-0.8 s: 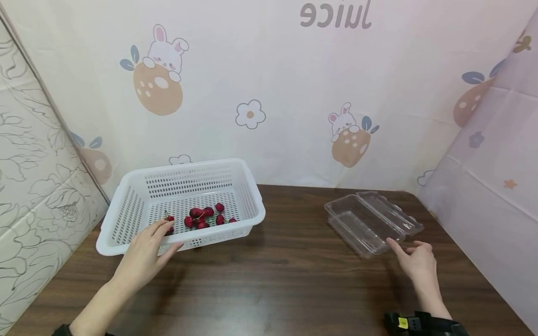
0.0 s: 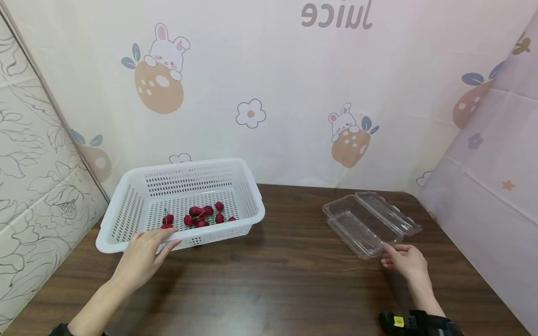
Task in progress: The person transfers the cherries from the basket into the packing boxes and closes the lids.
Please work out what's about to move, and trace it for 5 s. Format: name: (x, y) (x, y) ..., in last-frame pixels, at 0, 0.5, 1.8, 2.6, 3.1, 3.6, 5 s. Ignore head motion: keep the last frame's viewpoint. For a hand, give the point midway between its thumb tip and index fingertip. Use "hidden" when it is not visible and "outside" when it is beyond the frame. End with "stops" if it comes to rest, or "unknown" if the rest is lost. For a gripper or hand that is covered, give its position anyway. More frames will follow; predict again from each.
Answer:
white plastic basket: (182, 204) (183, 204) (192, 208) stops
clear plastic clamshell box: (370, 221) (366, 222) (345, 227) (316, 226) (307, 227) stops
left hand: (184, 238) (184, 238) (194, 244) stops
right hand: (400, 247) (397, 248) (385, 248) (357, 241) (348, 240) (344, 240) (346, 221)

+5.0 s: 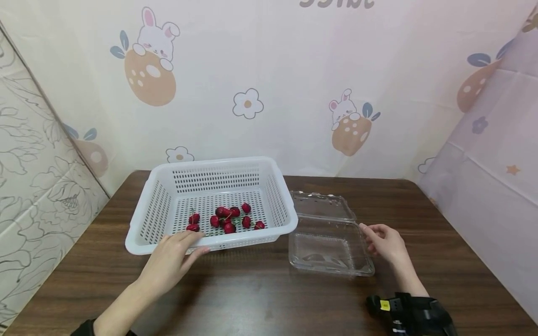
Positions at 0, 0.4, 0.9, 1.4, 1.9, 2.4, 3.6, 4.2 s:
bunch of red cherries: (219, 217) (219, 217) (219, 217) hidden hidden hidden (225, 216) (230, 205)
left hand: (213, 244) (217, 229) (231, 222) (231, 220) (233, 222) (233, 224) (228, 212) (227, 203)

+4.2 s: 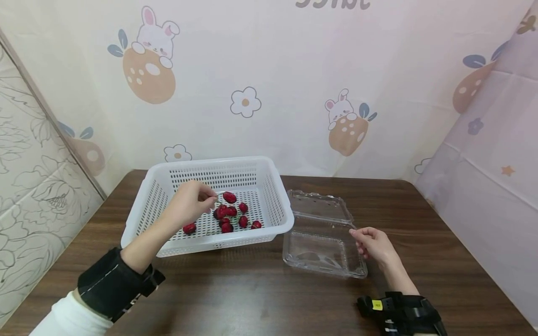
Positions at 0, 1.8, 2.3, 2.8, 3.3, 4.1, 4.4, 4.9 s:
bunch of red cherries: (225, 203) (293, 239) (301, 241) (306, 245) (307, 252) hidden hidden (304, 259)
left hand: (223, 202) (289, 246) (301, 248) (308, 252) (306, 261) (317, 267) (314, 266) (311, 262)

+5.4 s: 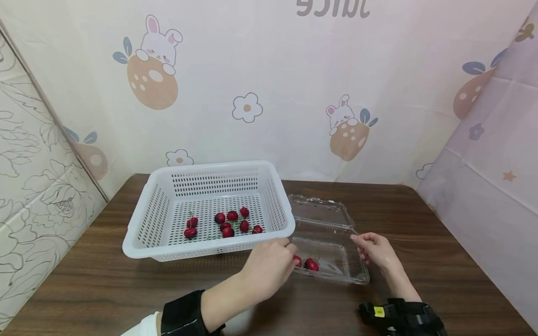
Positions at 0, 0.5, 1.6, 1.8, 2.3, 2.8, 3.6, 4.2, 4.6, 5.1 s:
bunch of red cherries: (191, 228) (191, 228) (191, 228) (191, 228) (191, 228) (191, 228) (190, 231) (191, 230) (196, 220) (203, 212)
left hand: (303, 261) (278, 246) (221, 215) (212, 214) (202, 215) (201, 218) (194, 218) (194, 216) (197, 207) (202, 199)

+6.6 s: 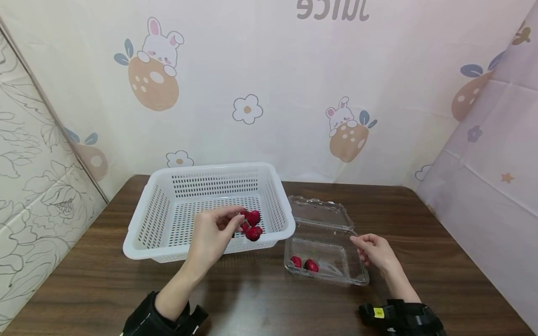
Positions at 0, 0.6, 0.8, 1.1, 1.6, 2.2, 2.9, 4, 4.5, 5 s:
bunch of red cherries: (253, 226) (279, 239) (287, 245) (298, 251) (310, 255) (321, 257) (322, 262) (326, 266) stops
left hand: (252, 216) (279, 229) (289, 234) (301, 241) (316, 244) (328, 244) (330, 251) (324, 254) (310, 248) (282, 232)

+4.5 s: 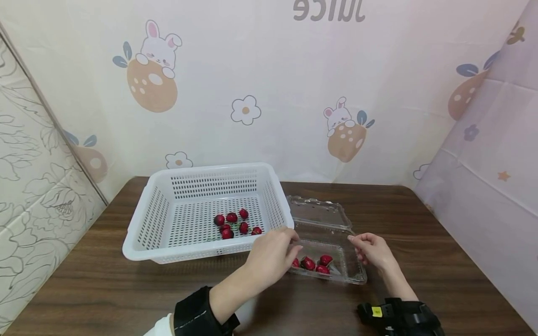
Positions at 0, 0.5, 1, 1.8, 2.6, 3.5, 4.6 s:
left hand: (308, 248) (280, 232) (250, 225) (233, 228) (232, 237) (230, 238) (229, 233)

